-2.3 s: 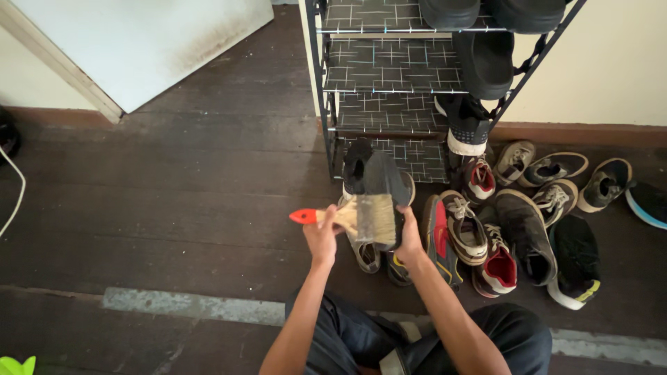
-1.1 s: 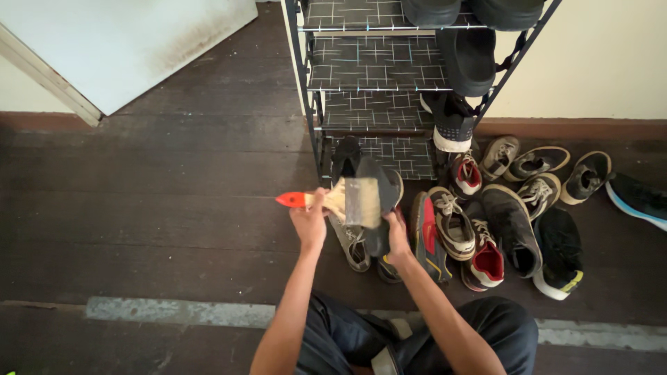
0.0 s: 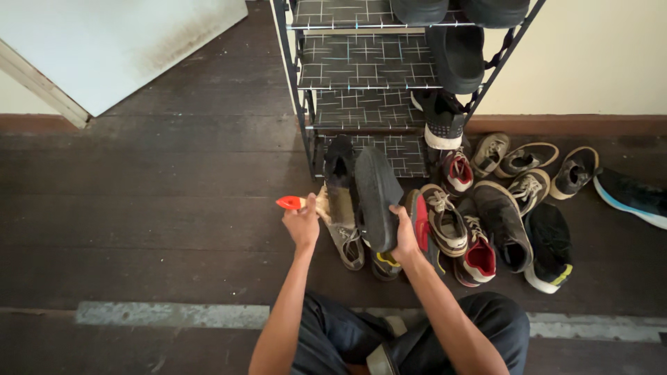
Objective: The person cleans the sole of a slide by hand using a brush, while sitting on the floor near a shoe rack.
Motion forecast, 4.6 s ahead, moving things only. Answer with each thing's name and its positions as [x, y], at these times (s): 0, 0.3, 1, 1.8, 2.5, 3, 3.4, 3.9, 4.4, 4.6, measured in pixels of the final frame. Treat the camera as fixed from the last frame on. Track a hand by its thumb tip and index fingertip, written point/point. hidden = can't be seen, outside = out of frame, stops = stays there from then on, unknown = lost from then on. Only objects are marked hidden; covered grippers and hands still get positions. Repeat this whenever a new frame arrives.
paintbrush with red-tipped handle: [321, 205] [334, 189] [342, 188] [427, 190] [478, 208] [561, 215] [609, 294] outside outside outside
dark slide sandal: [377, 198] [379, 216] [385, 218] [477, 211] [543, 226] [562, 264] [596, 305] [639, 353] outside outside
left hand: [312, 195]/[312, 200] [317, 181]/[321, 182] [326, 179]/[331, 179] [421, 177]/[416, 184] [487, 200]/[473, 204] [567, 212]/[559, 211] [618, 291]/[615, 290] outside outside outside
right hand: [392, 206]/[378, 208] [385, 214]/[383, 204] [395, 215]/[389, 212] [491, 220]/[475, 220] [557, 245]/[536, 239] [567, 272]/[565, 264] [599, 315]/[595, 307] [646, 368]/[647, 363] outside outside

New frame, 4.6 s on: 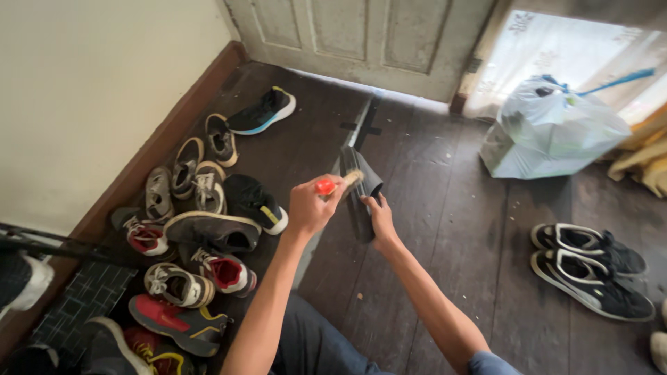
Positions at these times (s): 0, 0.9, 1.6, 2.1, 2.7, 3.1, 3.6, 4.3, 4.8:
paintbrush with red-tipped handle: [342, 182] [196, 183] [176, 186] [212, 188] [118, 184] [164, 238] [146, 309] outside outside
dark slide sandal: [361, 194] [253, 207] [239, 204] [240, 184] [212, 210] [209, 210] [196, 253] [152, 330] [134, 331]
left hand: [342, 183]/[340, 183] [204, 186]/[196, 183] [176, 182]/[173, 181] [222, 191]/[214, 188] [123, 188]/[117, 187] [165, 242]/[163, 241] [114, 319]/[128, 316] outside outside
right hand: [364, 198]/[369, 190] [261, 213]/[267, 197] [245, 207]/[244, 197] [248, 187]/[247, 179] [225, 219]/[231, 197] [222, 207]/[216, 214] [215, 237]/[207, 251] [168, 308]/[161, 325] [149, 317]/[146, 325]

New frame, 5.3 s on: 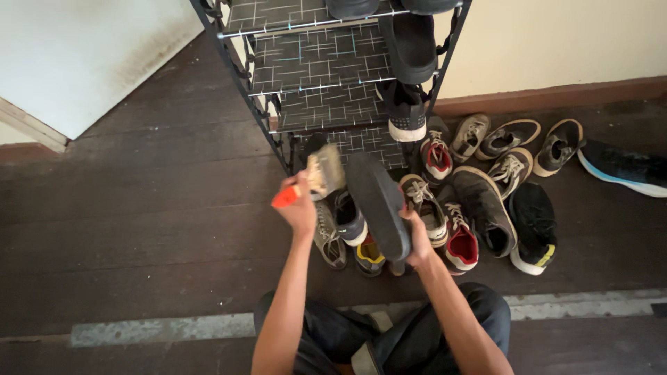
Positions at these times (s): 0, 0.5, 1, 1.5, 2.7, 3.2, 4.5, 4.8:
paintbrush with red-tipped handle: [312, 180] [353, 193] [340, 194] [358, 206] [305, 188] [339, 219] [296, 185] [325, 210]
dark slide sandal: [378, 205] [375, 203] [376, 209] [379, 199] [365, 206] [377, 188] [354, 208] [363, 199]
left hand: [303, 176]/[306, 176] [356, 201]/[352, 187] [328, 187]/[331, 190] [356, 208]/[358, 203] [299, 183]/[300, 179] [328, 207]/[334, 206] [297, 185]/[294, 180] [327, 208]/[327, 205]
right hand: [403, 212]/[381, 215] [396, 204]/[379, 206] [397, 204]/[379, 206] [401, 199]/[383, 202] [387, 207]/[368, 211] [396, 195]/[378, 199] [369, 211]/[357, 216] [374, 203]/[363, 206]

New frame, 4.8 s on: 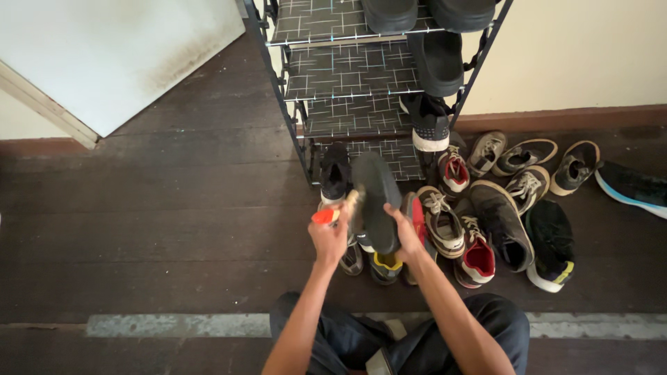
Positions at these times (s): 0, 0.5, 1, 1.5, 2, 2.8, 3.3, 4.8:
paintbrush with red-tipped handle: [342, 209] [318, 202] [349, 218] [335, 213] [330, 215] [328, 196] [322, 197] [319, 191]
left hand: [344, 208]/[343, 205] [312, 197]/[312, 195] [339, 207]/[343, 207] [328, 204]/[327, 205] [325, 208]/[324, 209] [327, 188]/[327, 196] [315, 189]/[314, 190] [311, 181]/[312, 185]
right hand: [388, 206]/[377, 209] [394, 209]/[378, 214] [404, 201]/[385, 206] [390, 209]/[384, 210] [391, 209]/[380, 211] [384, 212]/[386, 212] [390, 210]/[382, 211] [392, 207]/[380, 210]

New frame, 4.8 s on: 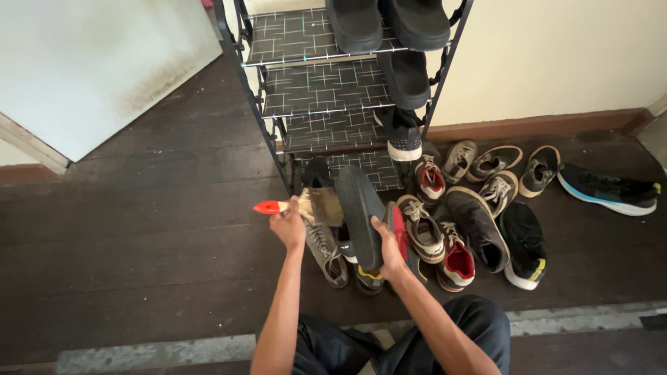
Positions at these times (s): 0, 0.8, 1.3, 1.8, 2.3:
paintbrush with red-tipped handle: [302, 206] [296, 208] [300, 199] [337, 208] [301, 183]
dark slide sandal: [361, 217] [355, 217] [357, 224] [358, 223] [349, 226]
left hand: [294, 197]/[295, 201] [286, 202]/[287, 204] [288, 191]/[295, 196] [335, 210]/[337, 204] [298, 181]/[295, 176]
right hand: [374, 218]/[362, 222] [370, 221]/[368, 220] [368, 223]/[360, 225] [365, 223]/[364, 220] [350, 239]/[376, 212]

